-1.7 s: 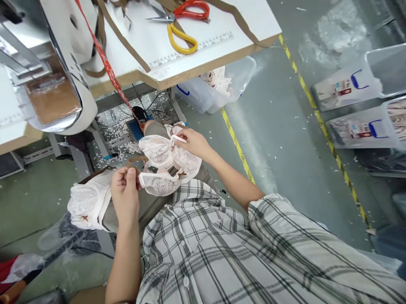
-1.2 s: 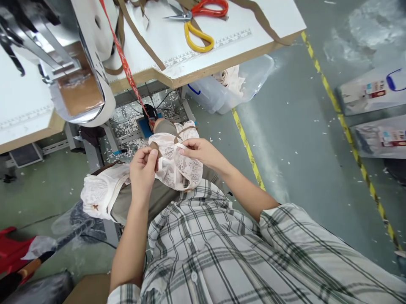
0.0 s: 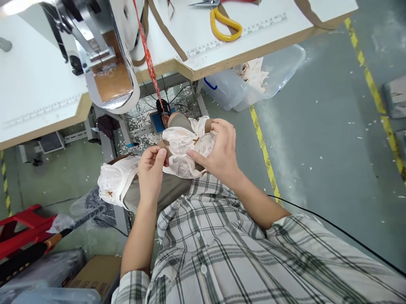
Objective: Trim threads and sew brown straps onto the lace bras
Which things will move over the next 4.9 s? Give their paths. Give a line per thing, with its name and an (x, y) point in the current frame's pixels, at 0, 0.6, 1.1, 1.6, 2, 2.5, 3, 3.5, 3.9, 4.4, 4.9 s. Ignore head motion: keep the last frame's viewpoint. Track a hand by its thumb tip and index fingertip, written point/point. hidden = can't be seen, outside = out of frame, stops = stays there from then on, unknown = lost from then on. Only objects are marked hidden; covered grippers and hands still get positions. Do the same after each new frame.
white lace bra with brown straps: (186, 150) (187, 150) (186, 149) (182, 149) (182, 147) (175, 150) (158, 143) (151, 143) (153, 134) (153, 133) (155, 130)
scissors with red and yellow handles: (224, 13) (224, 13) (224, 13) (224, 13) (224, 13) (224, 13) (220, 11) (246, 83) (176, 151) (173, 153) (172, 153)
left hand: (164, 150)/(164, 152) (160, 166)/(157, 164) (172, 171)/(171, 174) (170, 172)/(172, 171) (170, 172)/(171, 166) (130, 166)/(129, 172) (124, 150)/(126, 153) (129, 150)/(134, 150) (138, 153)/(140, 148) (139, 156)/(139, 150) (142, 156)/(143, 152)
right hand: (186, 154)/(201, 130) (170, 164)/(169, 165) (173, 165)/(175, 170) (174, 175)/(171, 166) (176, 169)/(174, 170) (231, 60)/(229, 63) (217, 14)/outside (243, 98)/(235, 69) (182, 166)/(155, 139) (177, 166)/(156, 141) (169, 161)/(155, 141)

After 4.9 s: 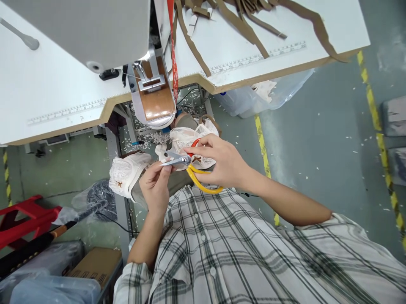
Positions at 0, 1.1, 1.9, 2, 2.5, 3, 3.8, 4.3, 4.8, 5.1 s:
white lace bra with brown straps: (184, 142) (182, 144) (183, 142) (183, 142) (182, 152) (180, 146) (182, 153) (183, 148) (123, 164) (110, 175)
scissors with red and yellow handles: (195, 163) (197, 163) (193, 163) (192, 163) (205, 153) (190, 165) (219, 135) (254, 14) (253, 27) (253, 27)
left hand: (170, 165)/(170, 161) (165, 164)/(165, 164) (167, 164)/(167, 162) (169, 164)/(168, 162) (164, 163)/(164, 163) (167, 165)/(167, 162) (163, 163)/(163, 162) (132, 171)/(131, 168) (71, 164)/(80, 170) (35, 175)/(45, 171)
right hand: (193, 170)/(182, 151) (197, 168)/(187, 152) (193, 168)/(184, 151) (193, 168)/(183, 152) (201, 160)/(196, 143) (192, 170)/(183, 154) (217, 142)/(213, 123) (239, 50)/(244, 28) unknown

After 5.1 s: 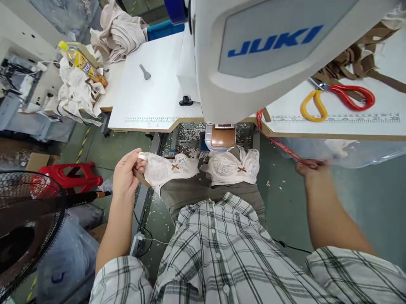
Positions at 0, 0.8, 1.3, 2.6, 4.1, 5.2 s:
white lace bra with brown straps: (173, 168) (220, 163) (224, 162) (221, 168) (246, 190) (239, 190)
thread snips on a red cord: hidden (214, 174) (215, 173) (321, 163) hidden hidden
left hand: (141, 152)/(141, 152) (198, 167)/(197, 161) (202, 168)/(201, 163) (195, 166)/(195, 164) (241, 169)/(244, 166) (248, 169)/(248, 173)

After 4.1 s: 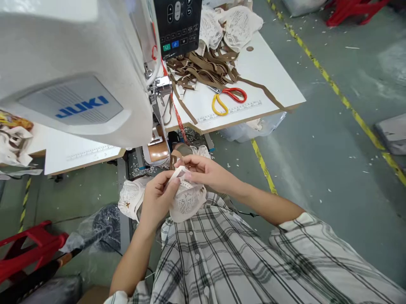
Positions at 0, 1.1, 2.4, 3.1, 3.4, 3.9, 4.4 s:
white lace bra with brown straps: (187, 196) (184, 198) (175, 162) (177, 160) (170, 161) (172, 175) (148, 184)
left hand: (178, 179)/(182, 174) (184, 177)/(189, 179) (169, 167)/(162, 148) (169, 167)/(162, 148) (167, 164)/(151, 148) (167, 186)/(176, 186) (136, 184)/(137, 188)

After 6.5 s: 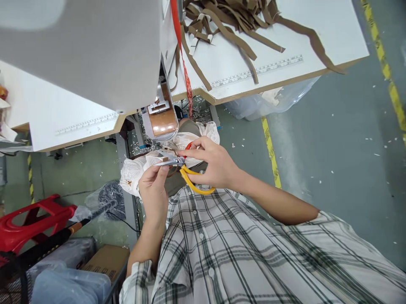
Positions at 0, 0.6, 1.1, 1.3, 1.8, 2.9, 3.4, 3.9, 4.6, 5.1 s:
white lace bra with brown straps: (168, 155) (171, 157) (170, 157) (169, 157) (172, 157) (155, 165) (147, 167) (169, 173) stops
scissors with red and yellow handles: (187, 165) (191, 168) (193, 167) (189, 169) (199, 165) (244, 39) (246, 44) stops
left hand: (167, 165)/(168, 163) (168, 168)/(168, 167) (168, 169)/(167, 167) (170, 169)/(174, 169) (163, 167)/(161, 164) (127, 185)/(137, 174) (135, 161)/(135, 165) (149, 155)/(157, 157) (163, 160)/(165, 162) (164, 160)/(167, 161)
right hand: (185, 172)/(176, 154) (189, 174)/(180, 156) (191, 174)/(182, 158) (189, 176)/(180, 159) (196, 171)/(189, 155) (232, 66)/(235, 51) unknown

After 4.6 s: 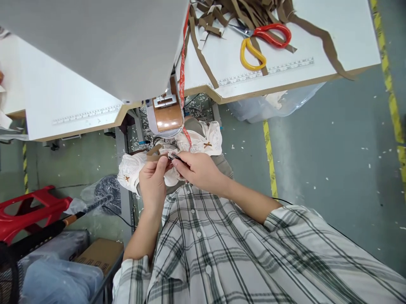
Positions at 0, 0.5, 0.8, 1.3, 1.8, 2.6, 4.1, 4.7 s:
white lace bra with brown straps: (171, 171) (171, 169) (175, 170) (178, 168) (182, 168) (180, 158) (211, 294) (230, 215)
thread snips on a red cord: (179, 160) (180, 158) (181, 159) (214, 137) (265, 132) hidden hidden hidden
left hand: (165, 156)/(166, 159) (165, 156)/(168, 158) (167, 158)/(169, 161) (171, 161)/(171, 167) (171, 159)/(171, 166) (155, 164)/(158, 167) unknown
right hand: (173, 161)/(179, 170) (174, 160)/(179, 169) (175, 159)/(180, 169) (212, 127)/(205, 136) (293, 92)/(289, 107) (182, 167)/(185, 169) (208, 222)/(175, 176) (229, 176)/(221, 169)

